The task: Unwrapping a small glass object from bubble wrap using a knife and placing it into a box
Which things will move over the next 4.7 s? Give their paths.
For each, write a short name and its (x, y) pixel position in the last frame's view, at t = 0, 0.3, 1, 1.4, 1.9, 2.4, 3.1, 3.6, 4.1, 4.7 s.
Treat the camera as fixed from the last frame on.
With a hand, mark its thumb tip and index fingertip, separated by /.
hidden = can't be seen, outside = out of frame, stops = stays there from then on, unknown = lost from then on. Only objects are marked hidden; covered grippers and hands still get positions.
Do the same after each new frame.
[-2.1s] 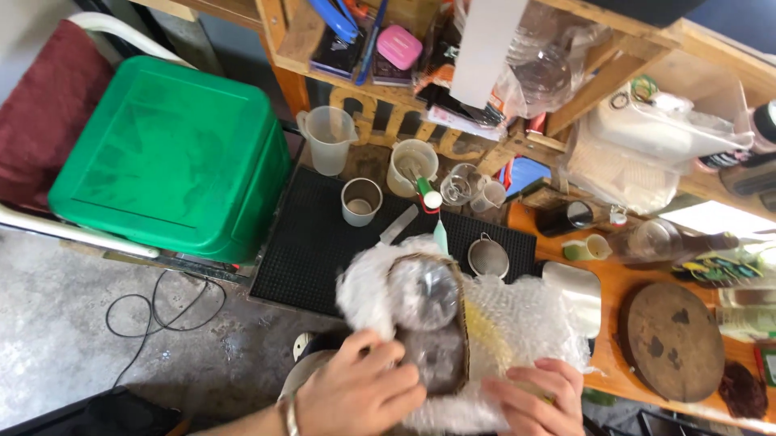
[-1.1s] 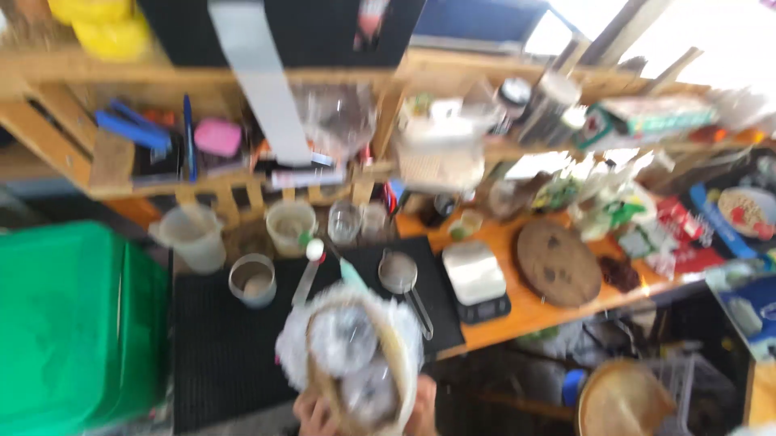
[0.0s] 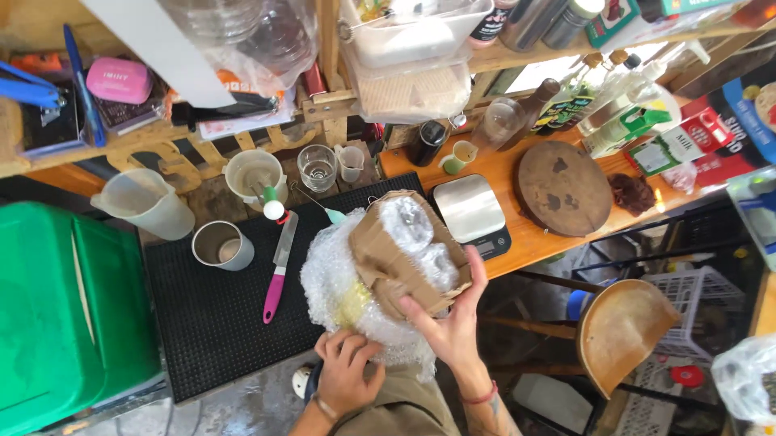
cardboard box in bubble wrap: (394, 269) (388, 268) (385, 291) (379, 291) (374, 295) (367, 296) (347, 313) (380, 303) (361, 292) (381, 291)
bubble-wrapped glass: (405, 225) (397, 222) (377, 243) (372, 231) (373, 233) (461, 185) (450, 203) (448, 219) (456, 226) (456, 226)
bubble-wrapped glass: (435, 265) (414, 304) (414, 304) (414, 304) (414, 304) (398, 293) (347, 329) (402, 323) (379, 315) (455, 155)
left hand: (380, 360)/(381, 347) (375, 349)/(356, 327) (400, 301)/(358, 247) (395, 301)/(355, 240) (405, 309)/(348, 244) (383, 312)/(331, 250) (325, 355)/(273, 282) (401, 352)/(343, 280) (373, 332)/(321, 270) (385, 331)/(332, 266)
right hand: (407, 299)/(464, 249) (440, 277)/(433, 269) (379, 277)/(379, 235) (370, 270)/(370, 252) (365, 247)/(383, 218) (551, 148)/(564, 98) (469, 177)/(474, 167) (452, 212)/(454, 206) (383, 343)/(369, 301) (490, 150)/(482, 112)

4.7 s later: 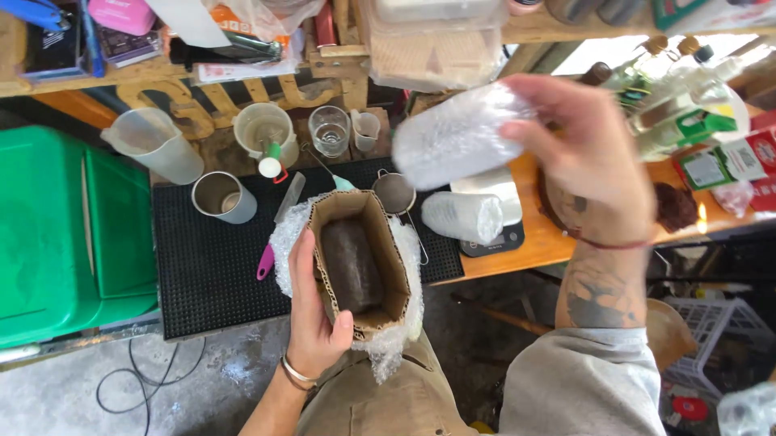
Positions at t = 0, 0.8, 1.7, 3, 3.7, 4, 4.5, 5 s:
cardboard box in bubble wrap: (354, 269) (378, 274) (369, 288) (340, 270) (347, 294) (324, 291) (398, 311) (321, 319)
bubble-wrapped glass: (461, 136) (435, 155) stops
bubble-wrapped glass: (352, 266) hidden hidden (570, 155) (544, 153) stops
left hand: (349, 311)/(308, 235) (414, 332)/(367, 252) (428, 362)/(390, 300) (345, 325)/(294, 255) (353, 362)/(315, 291) (335, 368)/(283, 292) (249, 309)/(260, 272) (353, 383)/(368, 370)
right hand: (495, 134)/(494, 89) (385, 284)/(371, 270) (396, 279)/(399, 280) (571, 164)/(564, 175) (557, 176)/(557, 181) (353, 409)/(382, 277) (401, 403)/(435, 355) outside/(401, 430)

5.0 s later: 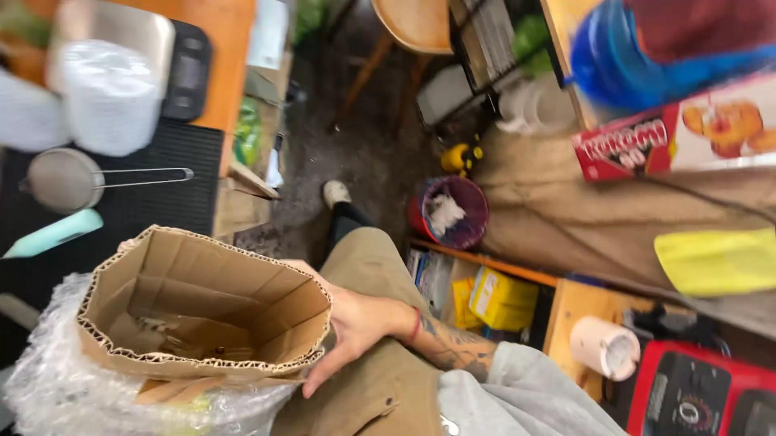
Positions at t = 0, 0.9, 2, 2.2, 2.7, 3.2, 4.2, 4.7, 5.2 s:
cardboard box in bubble wrap: (188, 325) (318, 157) (150, 390) outside outside stops
bubble-wrapped glass: (109, 97) (109, 97) (109, 97) (109, 97) (109, 97) (109, 97) (153, 259) (177, 362) (173, 335)
knife with pink handle: (63, 339) (63, 339) (63, 339) (63, 339) (63, 339) (63, 339) (63, 339) (80, 337) outside
left hand: (294, 294)/(296, 272) (257, 247)/(262, 226) (206, 404)/(182, 412) outside outside (202, 426)/outside (175, 232)/(71, 260) (169, 334)/(113, 397) (169, 317)/(98, 372)
right hand: (316, 387)/(272, 302) (370, 189)/(345, 90) (186, 344)/(119, 345) outside outside (110, 76)/(130, 72) (103, 169)/(100, 176) (108, 341)/(88, 358) outside

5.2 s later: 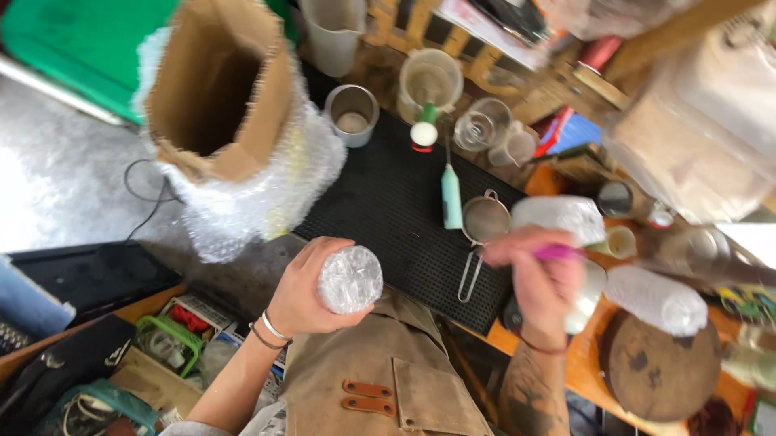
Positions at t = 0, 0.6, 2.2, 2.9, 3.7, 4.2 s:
bubble-wrapped glass: (349, 280) (421, 322) (422, 353) (374, 287) (386, 237) (394, 241)
knife with pink handle: (533, 253) (544, 345) (531, 363) (479, 275) (470, 242) (470, 242)
left hand: (371, 307)/(352, 246) (436, 357)/(441, 291) (426, 383)/(437, 321) (399, 320)/(381, 257) (400, 262)/(370, 199) (393, 278)/(406, 244)
right hand: (508, 260)/(540, 256) (657, 373)/(589, 370) (558, 374)/(525, 384) (543, 295)/(518, 300) (373, 277)/(396, 240) (388, 265)/(403, 271)

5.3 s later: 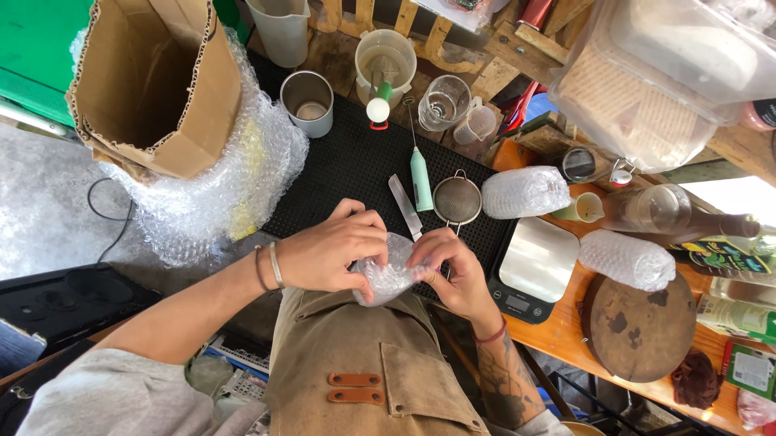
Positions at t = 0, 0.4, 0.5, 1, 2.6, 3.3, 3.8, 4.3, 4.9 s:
bubble-wrapped glass: (386, 269) (391, 275) (394, 280) (396, 285) (348, 233) (346, 235) (350, 235) (358, 245) (362, 254)
left hand: (376, 310)/(376, 268) (388, 316)/(381, 276) (389, 325)/(378, 293) (387, 328)/(376, 316) (352, 212)/(343, 221) (325, 164)/(326, 186) (324, 164)/(327, 184) (348, 194)/(355, 206) (374, 211)/(351, 230)
right hand: (411, 275)/(427, 267) (388, 302)/(402, 280) (392, 313)/(406, 298) (402, 324)/(405, 314) (373, 206)/(380, 213) (348, 231)/(345, 219) (371, 240)/(363, 238) (355, 223)/(362, 220) (352, 244)/(373, 236)

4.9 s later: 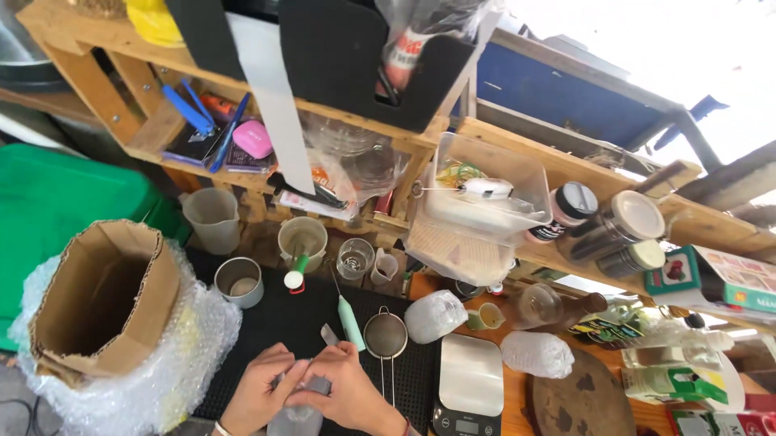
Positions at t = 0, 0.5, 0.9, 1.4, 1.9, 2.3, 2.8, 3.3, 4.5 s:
bubble-wrapped glass: (298, 412) (295, 405) (273, 409) (273, 406) (270, 406) (266, 411) (278, 400) stops
left hand: (305, 364)/(286, 390) (293, 370)/(288, 384) (261, 350)/(265, 364) (262, 339)/(269, 352) (270, 360)/(267, 352) (269, 357)/(264, 362) (269, 344)/(266, 360) (272, 340)/(268, 354) (266, 368)/(265, 373)
right hand: (288, 403)/(308, 390) (289, 378)/(299, 379) (271, 369)/(272, 374) (267, 383)/(270, 385) (265, 376)/(275, 343) (260, 377)/(263, 375) (271, 368)/(267, 361) (283, 355)/(277, 355) (269, 360)/(277, 366)

